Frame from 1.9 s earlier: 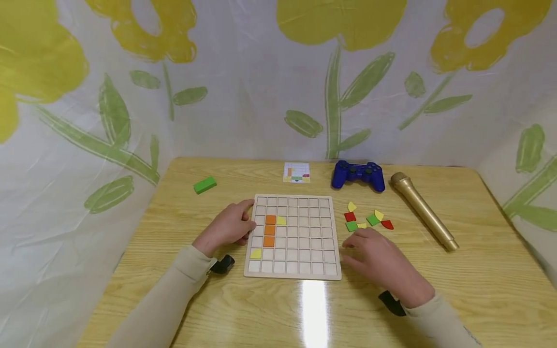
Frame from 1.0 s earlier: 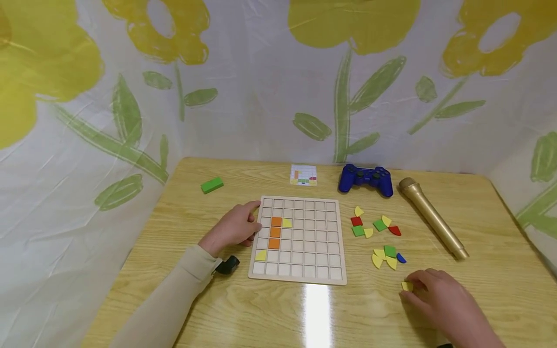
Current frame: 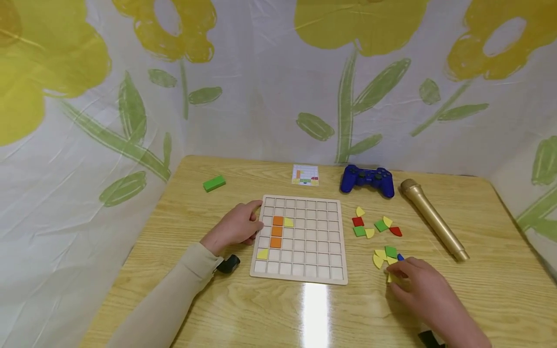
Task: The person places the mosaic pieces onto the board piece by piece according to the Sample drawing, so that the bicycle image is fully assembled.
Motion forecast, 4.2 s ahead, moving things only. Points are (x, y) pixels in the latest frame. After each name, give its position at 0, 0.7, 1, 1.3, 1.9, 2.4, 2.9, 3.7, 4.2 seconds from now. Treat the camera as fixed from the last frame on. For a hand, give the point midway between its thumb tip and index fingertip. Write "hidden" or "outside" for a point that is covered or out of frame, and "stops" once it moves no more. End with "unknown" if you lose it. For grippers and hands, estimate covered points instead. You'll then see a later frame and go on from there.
yellow quarter-circle mosaic piece: (389, 278) (304, 247) (285, 249) (275, 252) stops
right hand: (378, 277) (298, 246) (278, 249) (268, 251) (265, 253) (265, 254) (292, 252) (378, 225) (378, 220)

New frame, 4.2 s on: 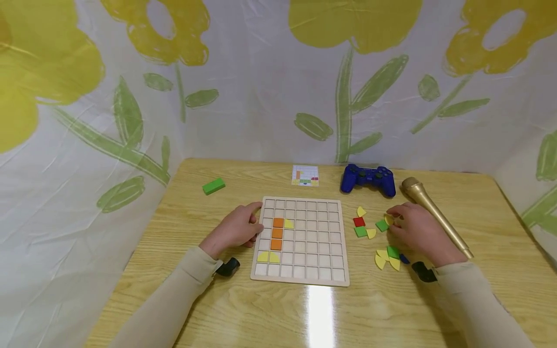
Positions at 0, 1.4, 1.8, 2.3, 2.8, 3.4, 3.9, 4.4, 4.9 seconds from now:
yellow quarter-circle mosaic piece: (387, 219) (326, 234) (286, 251) (260, 267) stops
right hand: (379, 219) (320, 234) (280, 253) (256, 267) (255, 268) (257, 267) (258, 267) (285, 257) (343, 252)

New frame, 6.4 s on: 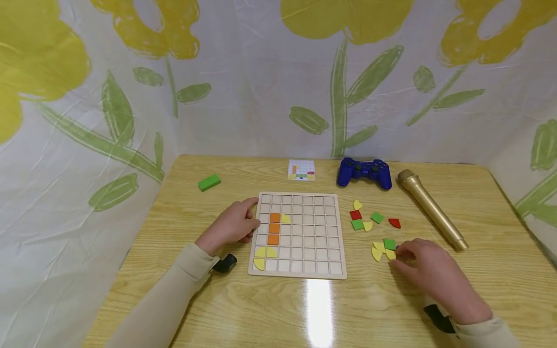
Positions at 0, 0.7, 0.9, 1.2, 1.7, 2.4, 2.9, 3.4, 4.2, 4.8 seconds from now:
yellow quarter-circle mosaic piece: (391, 254) (378, 247) (377, 246) (375, 245) (375, 246) (306, 247) (273, 262) stops
yellow quarter-circle mosaic piece: (379, 246) (369, 241) stops
right hand: (383, 259) (371, 251) (370, 248) (365, 247) (364, 247) (295, 248) (263, 264) (261, 265) (265, 262) (334, 243)

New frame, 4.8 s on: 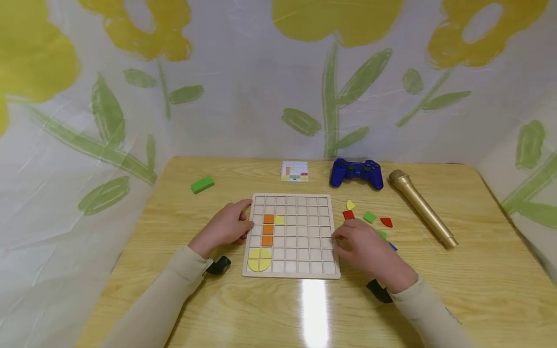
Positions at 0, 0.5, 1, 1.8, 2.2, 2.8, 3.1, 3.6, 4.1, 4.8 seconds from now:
green square mosaic piece: (383, 234) (381, 236) (381, 236) (379, 237) (354, 232) (295, 242) (282, 252) stops
right hand: (328, 243) (370, 236) (372, 237) (369, 237) (346, 233) (290, 242) (276, 251) (273, 253) (272, 253) (288, 240)

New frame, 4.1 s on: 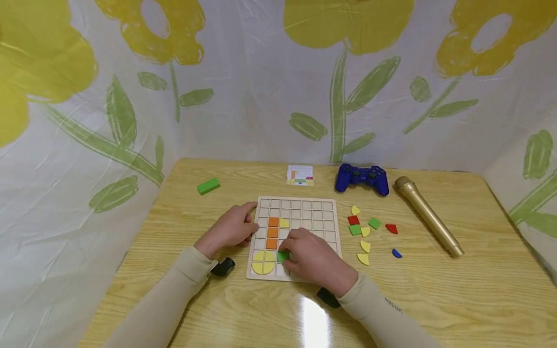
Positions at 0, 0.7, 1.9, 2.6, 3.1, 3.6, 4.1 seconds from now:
green square mosaic piece: (374, 223) (374, 223) (373, 222) (374, 222) (365, 221) (329, 236) (298, 253)
right hand: (276, 255) (292, 244) (361, 221) (363, 221) (355, 220) (321, 235) (291, 254)

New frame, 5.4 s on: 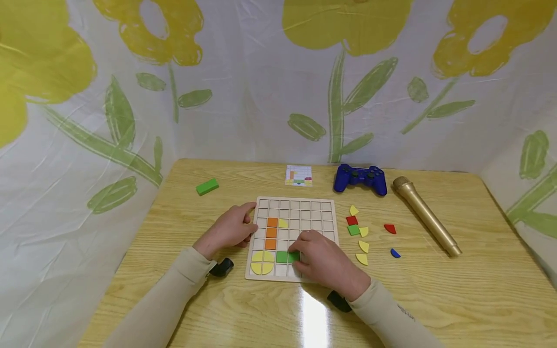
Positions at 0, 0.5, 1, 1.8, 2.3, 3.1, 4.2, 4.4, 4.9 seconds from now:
green square mosaic piece: (353, 230) (354, 230) (354, 229) (353, 230) (343, 234) (307, 257) stops
right hand: (286, 257) (322, 238) (342, 231) (341, 230) (332, 234) (298, 257) stops

